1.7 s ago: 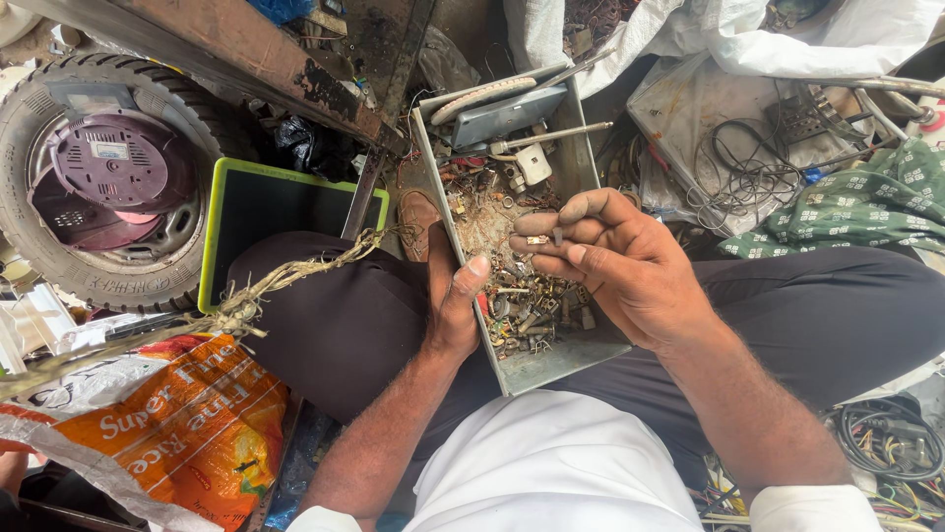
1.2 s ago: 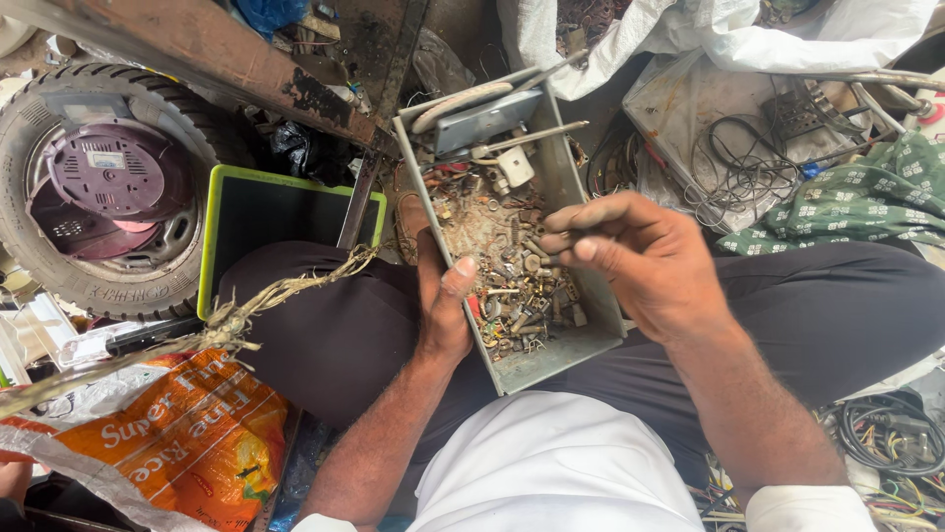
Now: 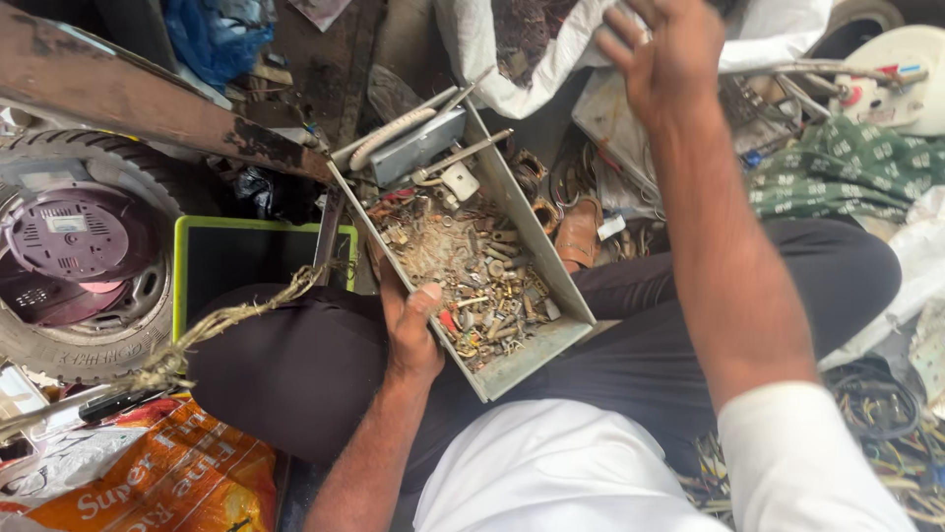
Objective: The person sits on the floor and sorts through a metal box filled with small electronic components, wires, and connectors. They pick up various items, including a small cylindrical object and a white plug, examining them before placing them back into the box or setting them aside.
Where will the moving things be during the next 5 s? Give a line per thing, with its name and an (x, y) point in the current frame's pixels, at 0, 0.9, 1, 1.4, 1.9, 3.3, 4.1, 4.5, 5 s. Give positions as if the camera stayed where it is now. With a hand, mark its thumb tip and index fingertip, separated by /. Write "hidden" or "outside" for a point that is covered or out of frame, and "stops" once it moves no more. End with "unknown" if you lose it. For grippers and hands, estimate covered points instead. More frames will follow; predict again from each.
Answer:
grey metal box of scrap parts: (461, 244) (449, 229) (443, 226) (433, 223) (439, 221) (430, 224) (422, 222) (411, 223) (439, 179)
small brass pin: hidden hidden hidden hidden (558, 178) (525, 245) hidden hidden hidden
left hand: (430, 289)/(400, 217) (425, 283)/(405, 224) (425, 282)/(400, 220) (417, 282)/(392, 219) (416, 281)/(392, 220) (414, 279)/(389, 219) (419, 277)/(384, 219) (411, 277)/(380, 218) (411, 228)/(402, 180)
right hand: outside (525, 227)/(516, 214) (516, 217)/(515, 215) (507, 236)/(501, 231) (541, 217)/(549, 169) (517, 223)/(517, 229) (482, 243)/(480, 238) (463, 251)/(470, 233) (580, 191)/(514, 146)

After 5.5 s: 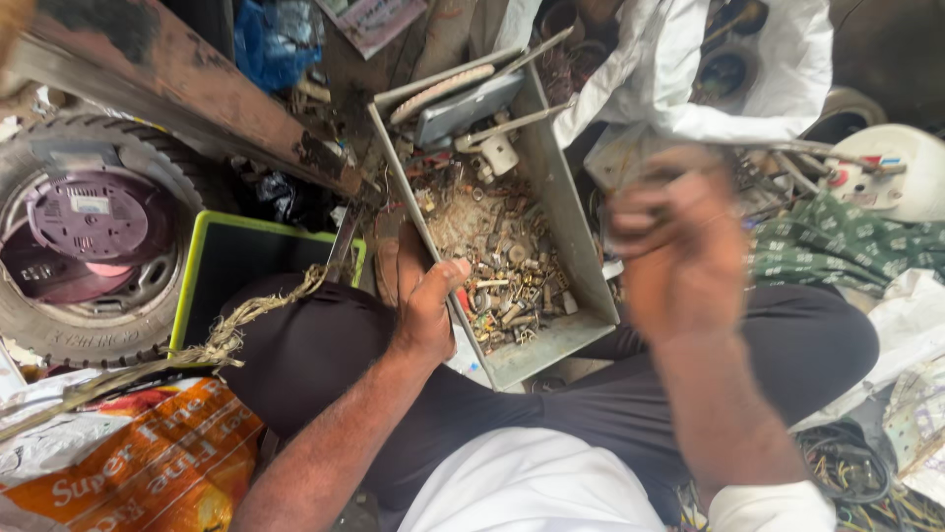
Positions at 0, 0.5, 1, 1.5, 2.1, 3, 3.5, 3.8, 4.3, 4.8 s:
brass cylinder with ball tip: hidden hidden hidden hidden hidden hidden (523, 230) (541, 204) (534, 199) (532, 209)
right hand: (683, 185)/(663, 177) (554, 270)/(553, 262) (557, 278)/(543, 249) (525, 270)/(528, 264) (550, 229)/(548, 221) (532, 265)/(531, 247) (540, 250)/(529, 232) (562, 224)/(540, 211) (556, 216)/(537, 211) (553, 216)/(537, 222)

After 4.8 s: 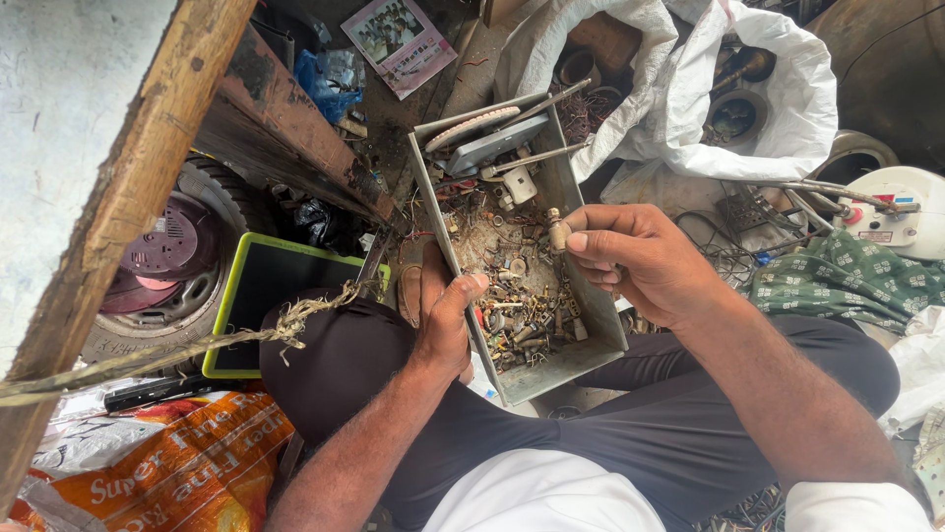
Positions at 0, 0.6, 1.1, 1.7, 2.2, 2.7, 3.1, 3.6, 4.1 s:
brass cylinder with ball tip: (558, 231) (508, 233) stops
round metal knob: hidden hidden hidden hidden (578, 249) (577, 230) (553, 241) (545, 250) (539, 261)
left hand: (476, 283)/(469, 245) (473, 278)/(472, 246) (475, 277)/(478, 244) (479, 286)/(471, 235) (477, 275)/(469, 225) (480, 273)/(475, 238) (479, 273)/(474, 235) (478, 274)/(471, 235) (474, 271)/(468, 227)
right hand: (577, 237)/(562, 242) (624, 227)/(599, 234) (557, 281)/(546, 261) (541, 280)/(527, 261) (603, 259)/(569, 243) (593, 223)/(564, 229) (576, 234)/(550, 216) (559, 257)/(539, 223) (546, 279)/(523, 244)

